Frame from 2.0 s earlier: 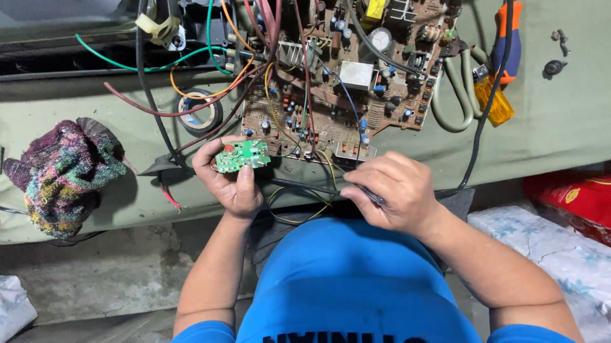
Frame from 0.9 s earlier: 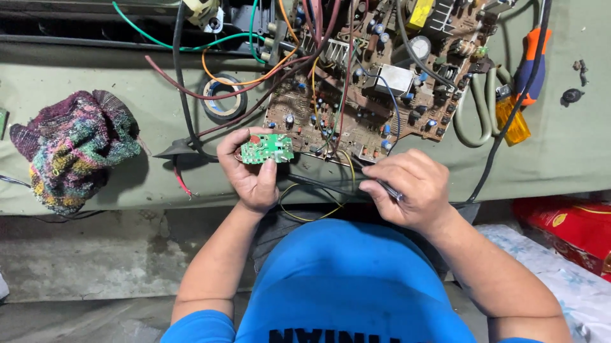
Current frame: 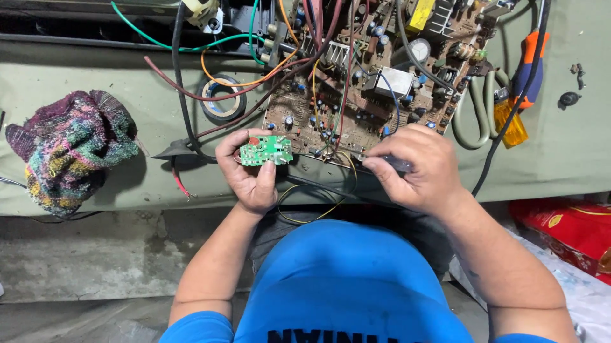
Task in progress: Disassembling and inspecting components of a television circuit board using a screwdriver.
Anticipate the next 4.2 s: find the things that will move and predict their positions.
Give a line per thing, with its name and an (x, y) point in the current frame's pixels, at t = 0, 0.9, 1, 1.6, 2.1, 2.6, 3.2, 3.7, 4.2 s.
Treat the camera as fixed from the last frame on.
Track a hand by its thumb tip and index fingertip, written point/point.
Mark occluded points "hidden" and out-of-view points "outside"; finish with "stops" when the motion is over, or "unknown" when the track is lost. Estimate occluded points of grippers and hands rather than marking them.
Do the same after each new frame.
screwdriver with clear and red handle: (370, 160) (368, 149) (370, 148) (375, 149) (368, 152) (365, 150) (368, 150) (369, 146) (379, 146)
right hand: (368, 158)/(369, 157) (367, 140)/(368, 150) (369, 139)/(370, 150) (373, 138)/(376, 153) (365, 142)/(368, 153) (362, 142)/(366, 151) (363, 141)/(367, 150) (368, 136)/(371, 148) (377, 137)/(380, 148)

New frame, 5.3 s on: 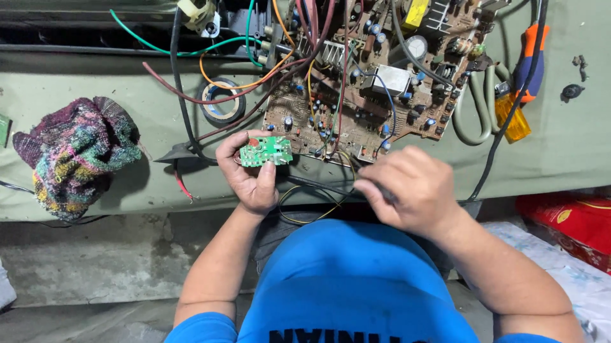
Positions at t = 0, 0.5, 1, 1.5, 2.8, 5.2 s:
small green circuit board: (265, 152) (265, 152) (266, 152) (266, 153) (277, 199) (197, 26)
screwdriver with clear and red handle: (365, 179) (364, 184) (365, 194) (366, 198) (391, 193) (339, 185)
left hand: (274, 162)/(248, 137) (272, 161)/(247, 137) (273, 162)/(248, 137) (273, 163)/(247, 137) (284, 210)/(262, 184) (216, 31)/(167, 4)
right hand: (361, 180)/(364, 176) (358, 191)/(363, 181) (360, 199)/(364, 189) (362, 201)/(366, 193) (392, 191)/(391, 191) (333, 190)/(338, 182)

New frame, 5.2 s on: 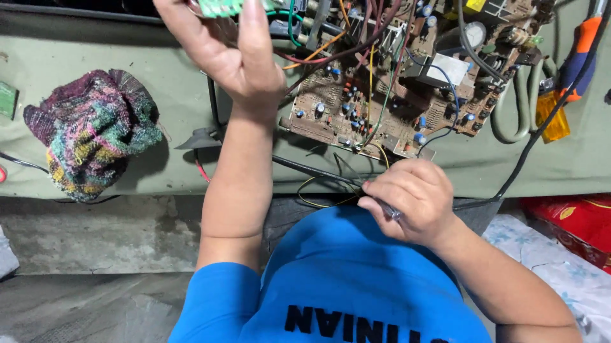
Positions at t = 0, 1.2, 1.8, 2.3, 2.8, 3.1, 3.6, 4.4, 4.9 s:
small green circuit board: (234, 4) (242, 2) (241, 4) (242, 4) (244, 7) (243, 8) stops
screwdriver with clear and red handle: (370, 191) (356, 141) (354, 146) (357, 145) (355, 146) (350, 142) (360, 139) (371, 155) (364, 175)
left hand: (253, 11)/outside (249, 27)/outside (248, 29)/outside (250, 30)/outside (252, 32)/outside (251, 34)/outside stops
right hand: (363, 196)/(369, 189) (348, 145)/(356, 143) (347, 147)/(355, 148) (351, 147)/(360, 148) (351, 146)/(358, 148) (346, 144)/(355, 145) (358, 139)/(366, 140) (367, 151)/(374, 154) (358, 176)/(364, 176)

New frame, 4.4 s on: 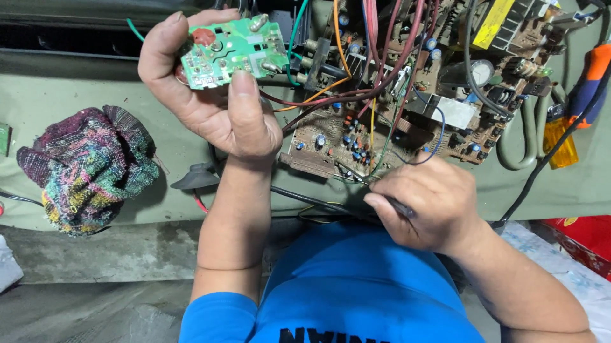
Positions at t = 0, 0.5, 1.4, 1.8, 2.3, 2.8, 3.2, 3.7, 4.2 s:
screwdriver with clear and red handle: (374, 191) (367, 211) (370, 213) (380, 196) (383, 199) (381, 196) (391, 177) (383, 203) (369, 216)
right hand: (371, 186)/(378, 189) (360, 212)/(367, 212) (364, 218)/(370, 216) (375, 199)/(381, 202) (376, 201)/(384, 207) (377, 199)/(385, 202) (394, 176)/(398, 183) (379, 202)/(385, 208) (365, 216)/(372, 221)

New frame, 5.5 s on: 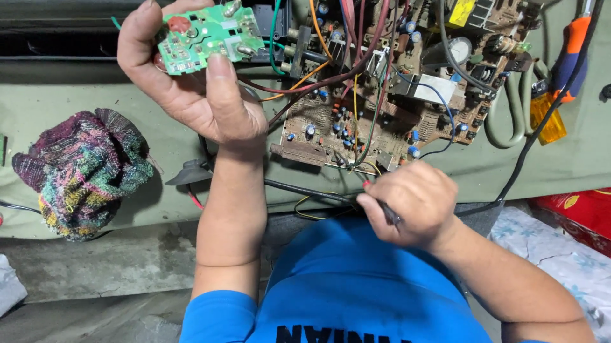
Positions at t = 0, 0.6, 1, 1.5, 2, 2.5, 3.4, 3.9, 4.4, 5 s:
screwdriver with clear and red handle: (368, 187) (358, 208) (368, 199) (385, 177) (423, 175) (411, 174) (398, 187) (398, 190) (394, 212) (406, 177)
right hand: (362, 191)/(369, 199) (354, 209)/(361, 214) (363, 198)/(372, 205) (385, 176)/(391, 184) (430, 172)/(433, 178) (409, 173)/(415, 178) (389, 191)/(400, 191) (391, 189)/(402, 193) (381, 215)/(393, 216) (399, 179)/(410, 178)

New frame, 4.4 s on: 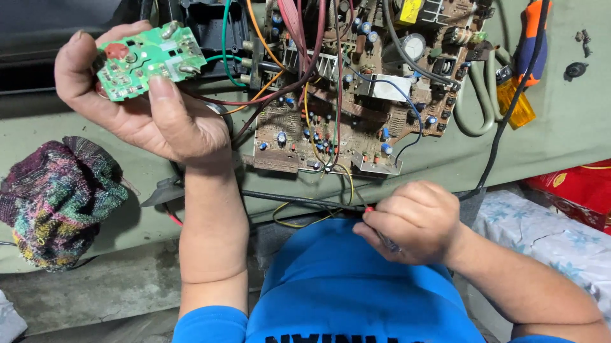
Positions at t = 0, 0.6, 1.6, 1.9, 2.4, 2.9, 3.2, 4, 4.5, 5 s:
small green circuit board: (150, 62) (148, 62) (149, 62) (149, 62) (149, 62) (144, 60) (104, 108) (339, 243) (342, 251) (215, 207)
screwdriver with clear and red handle: (369, 212) (378, 175) (377, 165) (369, 159) (373, 162) (465, 181) (487, 197) (472, 234) (449, 245) (377, 235)
left hand: (159, 82)/(78, 47) (158, 81)/(77, 46) (159, 85)/(77, 46) (160, 83)/(76, 46) (159, 85)/(78, 46) (152, 82)/(70, 48) (120, 120)/(12, 126) (365, 243)/(360, 213) (373, 244)/(371, 239) (188, 188)/(189, 177)
right hand: (357, 215)/(370, 215) (370, 178)/(381, 176) (371, 157)/(383, 162) (358, 153)/(373, 159) (364, 155)/(377, 163) (488, 170)/(482, 172) (522, 187)/(515, 186) (499, 229)/(484, 229) (474, 240)/(463, 238) (372, 250)/(372, 233)

